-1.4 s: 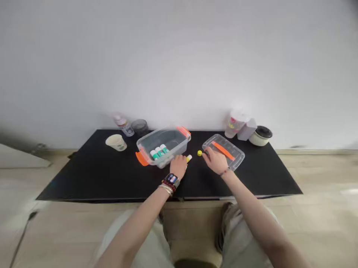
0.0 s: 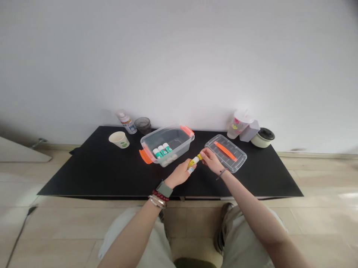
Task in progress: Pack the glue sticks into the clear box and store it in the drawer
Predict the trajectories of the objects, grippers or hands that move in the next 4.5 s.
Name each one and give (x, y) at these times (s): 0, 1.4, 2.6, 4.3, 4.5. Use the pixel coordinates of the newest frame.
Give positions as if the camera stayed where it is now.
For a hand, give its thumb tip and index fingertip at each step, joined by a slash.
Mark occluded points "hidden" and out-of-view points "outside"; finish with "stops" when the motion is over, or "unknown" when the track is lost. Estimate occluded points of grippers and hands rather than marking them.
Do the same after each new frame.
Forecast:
yellow glue stick: (192, 164) (198, 169) (198, 169) hidden (212, 166)
yellow glue stick cap: (200, 157) (200, 164) (201, 165) hidden hidden
left hand: (195, 165)/(193, 168) (201, 170)/(201, 170) (202, 172)/(200, 172) unknown
right hand: (200, 152)/(202, 156) (200, 158)/(202, 164) (200, 158)/(202, 165) (207, 155)/(204, 151) (210, 154)/(206, 151)

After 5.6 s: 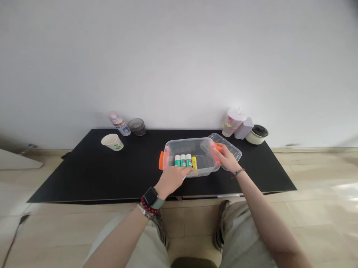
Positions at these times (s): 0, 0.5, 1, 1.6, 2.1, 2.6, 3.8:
clear lid with orange handle: (222, 150) (221, 152) (221, 151) (222, 151) (229, 137) (195, 143) (193, 156)
left hand: (181, 174)/(192, 171) (195, 179)/(197, 168) (171, 152)/(174, 149) (173, 152)/(174, 147) (168, 149)/(173, 148) (165, 146)/(176, 148) (173, 150)/(175, 148)
right hand: (214, 150)/(215, 144) (218, 156)/(217, 150) (219, 149)/(220, 147) (222, 150)/(221, 148) (226, 139)/(220, 136) (198, 143)/(192, 142) (197, 157)/(189, 153)

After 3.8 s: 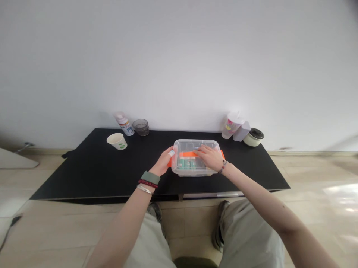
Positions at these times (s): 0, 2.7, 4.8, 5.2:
clear plastic box with orange latches: (196, 159) (197, 157) (198, 158) (208, 165)
clear lid with orange handle: (196, 155) (197, 153) (198, 152) (208, 161)
white drawer: hidden (226, 195) hidden (233, 221)
right hand: (200, 156)/(192, 152) (223, 151)/(222, 148) (201, 155)/(195, 152) (207, 167)/(207, 159)

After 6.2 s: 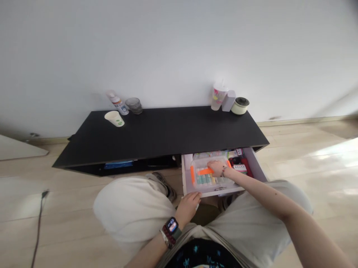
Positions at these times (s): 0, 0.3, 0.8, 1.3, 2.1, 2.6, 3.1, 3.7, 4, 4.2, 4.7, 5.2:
clear plastic box with orange latches: (211, 173) (205, 178) (205, 177) (203, 172) hidden hidden hidden hidden hidden hidden hidden hidden
clear lid with orange handle: (211, 170) (205, 175) (205, 174) (203, 169) hidden hidden hidden hidden hidden hidden hidden hidden
white drawer: (223, 174) (223, 174) (223, 174) (222, 169) (216, 157) (220, 152) (217, 149) (217, 149) (217, 149) (217, 149) (217, 149) (218, 157)
left hand: (198, 202)/(202, 196) (197, 201)/(202, 196) (194, 200)/(202, 196) (194, 188)/(200, 180) (191, 163)/(196, 149) (189, 156)/(195, 149) (189, 154)/(194, 149) (162, 103)/(165, 93) (166, 115)/(164, 107) (167, 119)/(164, 110) (181, 131)/(182, 139) (190, 172)/(191, 173)
right hand: (213, 175)/(208, 169) (207, 178)/(202, 173) (206, 179)/(202, 173) (204, 178)/(198, 163) (207, 162)/(202, 151) (206, 154)/(201, 147) (205, 151)/(200, 147) (209, 112)/(201, 99) (205, 119)/(207, 108) (206, 121)/(207, 109) (197, 153)/(196, 157) (211, 158)/(211, 159)

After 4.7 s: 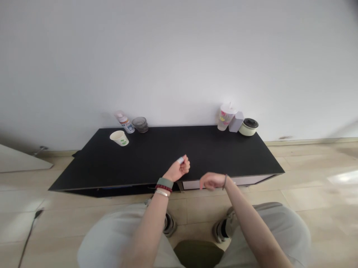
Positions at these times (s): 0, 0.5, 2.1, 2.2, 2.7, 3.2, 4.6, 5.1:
clear plastic box with orange latches: hidden hidden (227, 188) (229, 182) (208, 152) (189, 144) stops
clear lid with orange handle: hidden hidden (228, 185) (230, 178) (207, 147) (187, 139) stops
white drawer: (227, 181) (226, 182) (232, 205) (233, 202) (220, 197) hidden hidden hidden
left hand: (187, 156)/(187, 165) (194, 204)/(196, 204) (190, 216)/(188, 207) (189, 210)/(189, 202) outside unknown
right hand: (203, 181)/(202, 184) (217, 183)/(218, 184) (230, 187)/(228, 180) (232, 181)/(230, 174) (211, 150)/(210, 145) (191, 144)/(189, 140) (189, 143)/(193, 140) (189, 139)/(193, 139)

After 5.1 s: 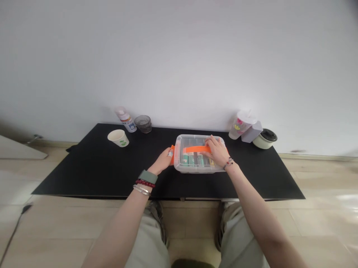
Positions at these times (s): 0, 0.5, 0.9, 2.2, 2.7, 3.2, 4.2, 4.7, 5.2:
clear plastic box with orange latches: (199, 156) (192, 150) (172, 144) stops
clear lid with orange handle: (200, 150) (232, 140) (236, 161) (239, 161) stops
yellow glue stick: hidden (185, 141) (185, 141) (185, 141) (185, 141) (185, 141) (185, 141) (184, 137) (182, 134)
yellow glue stick cap: hidden (183, 138) (183, 138) (183, 138) (183, 138) (183, 138) (183, 138) (182, 133) (181, 128)
green and white glue stick: hidden (199, 154) (199, 154) (195, 129) (205, 175) (200, 177) (204, 163) (208, 168) (208, 168)
left hand: (177, 150)/(176, 153) (169, 148)/(169, 151) (150, 151)/(149, 149) (179, 159)/(178, 145) (206, 180)/(202, 178) (199, 174)/(196, 184) (204, 173)/(203, 161) (197, 177)/(198, 169) (189, 164)/(186, 155)
right hand: (200, 150)/(204, 149) (232, 137)/(235, 141) (235, 156)/(241, 158) (184, 138)/(190, 133) (205, 164)/(207, 166) unknown

